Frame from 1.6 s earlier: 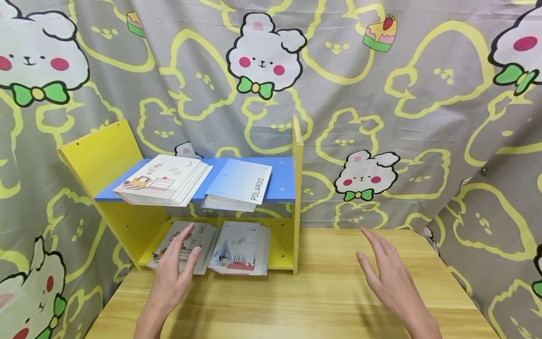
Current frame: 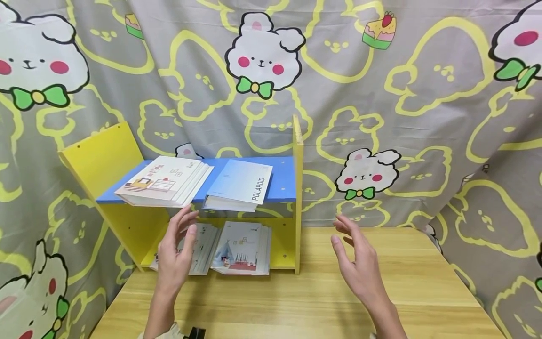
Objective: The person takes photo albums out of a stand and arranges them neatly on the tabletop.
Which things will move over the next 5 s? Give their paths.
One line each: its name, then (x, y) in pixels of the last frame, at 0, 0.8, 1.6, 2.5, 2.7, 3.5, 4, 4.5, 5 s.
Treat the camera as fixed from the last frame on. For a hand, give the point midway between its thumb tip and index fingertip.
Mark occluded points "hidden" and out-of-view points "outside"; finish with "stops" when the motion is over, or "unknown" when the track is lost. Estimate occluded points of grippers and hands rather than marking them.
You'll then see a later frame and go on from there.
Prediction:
left hand: (191, 219) (191, 212) (193, 208) (200, 199) (201, 197) (206, 190) (212, 188) (214, 188) (213, 194)
right hand: (337, 227) (318, 227) (305, 220) (286, 210) (283, 208) (271, 199) (264, 194) (263, 193) (265, 198)

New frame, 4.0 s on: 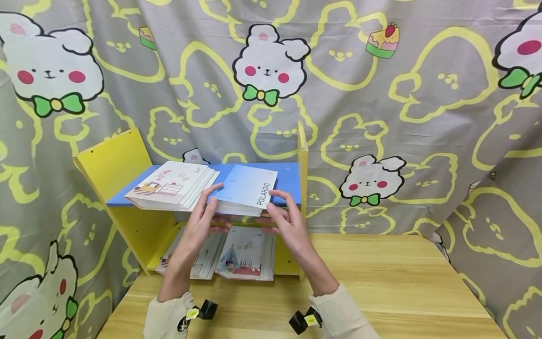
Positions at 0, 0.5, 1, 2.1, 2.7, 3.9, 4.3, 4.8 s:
blue Polaroid photo album: (245, 189) (247, 190) (247, 190) (246, 199) (249, 211) (261, 210) (264, 211) (265, 215)
left hand: (218, 192) (220, 192) (220, 197) (218, 219) (220, 233) (233, 236) (236, 237) (238, 238)
right hand: (269, 198) (268, 197) (270, 203) (271, 219) (273, 233) (288, 233) (291, 234) (292, 236)

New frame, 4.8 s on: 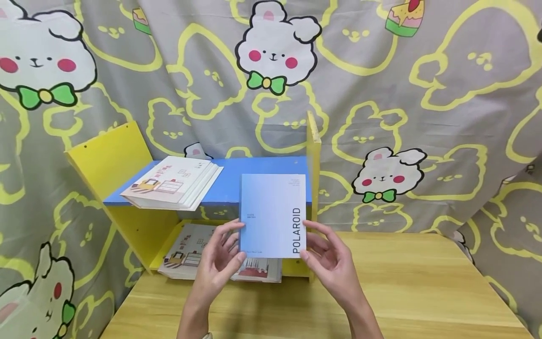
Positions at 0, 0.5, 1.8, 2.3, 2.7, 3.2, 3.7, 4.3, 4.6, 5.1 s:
blue Polaroid photo album: (273, 216) (275, 217) (287, 220) (292, 220) (299, 220) (308, 220) (319, 217) (325, 216) (328, 215) (339, 215)
left hand: (243, 241) (246, 244) (258, 249) (264, 251) (272, 252) (280, 251) (291, 249) (296, 245) (300, 245) (311, 244)
right hand: (303, 239) (307, 240) (320, 243) (327, 243) (336, 243) (345, 244) (356, 242) (362, 240) (367, 239) (378, 239)

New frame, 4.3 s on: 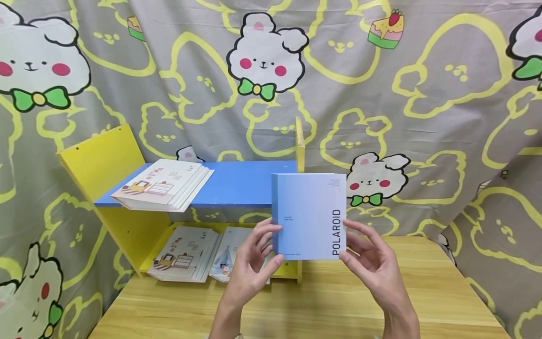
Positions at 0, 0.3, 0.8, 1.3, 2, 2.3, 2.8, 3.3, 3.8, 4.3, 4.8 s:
blue Polaroid photo album: (309, 217) (313, 216) (323, 215) (330, 215) (332, 216) (334, 216) (342, 219) (348, 221) (354, 225) (357, 225) (362, 227)
left hand: (281, 245) (285, 244) (296, 243) (304, 244) (305, 244) (306, 245) (315, 248) (322, 251) (330, 252) (334, 253) (339, 254)
right hand: (345, 239) (349, 239) (360, 238) (368, 239) (369, 241) (371, 243) (381, 245) (389, 247) (395, 248) (401, 249) (407, 249)

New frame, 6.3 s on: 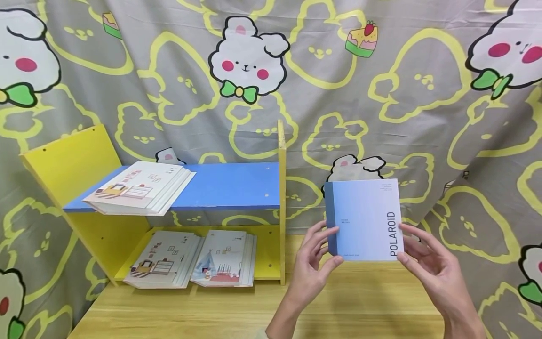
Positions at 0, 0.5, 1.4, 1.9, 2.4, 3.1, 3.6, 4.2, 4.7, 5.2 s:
blue Polaroid photo album: (363, 219) (366, 217) (370, 216) (369, 218) (364, 217) (360, 219) (360, 221) (362, 225) (362, 228) (362, 232)
right hand: (403, 242) (404, 240) (407, 238) (405, 239) (400, 238) (393, 239) (395, 240) (393, 243) (394, 246) (392, 249)

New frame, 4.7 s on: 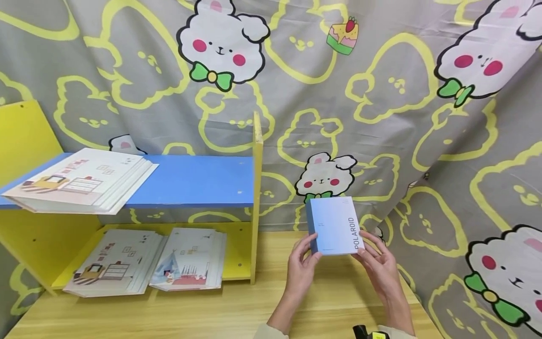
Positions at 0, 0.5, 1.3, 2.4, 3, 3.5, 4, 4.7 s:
blue Polaroid photo album: (335, 226) (334, 229) (335, 237) (330, 248) (333, 248) stops
left hand: (322, 245) (322, 250) (322, 254) (321, 260) (325, 261) (326, 262) (326, 262) (332, 265)
right hand: (363, 243) (361, 246) (361, 251) (357, 257) (359, 258) (359, 259) (359, 263) (362, 264)

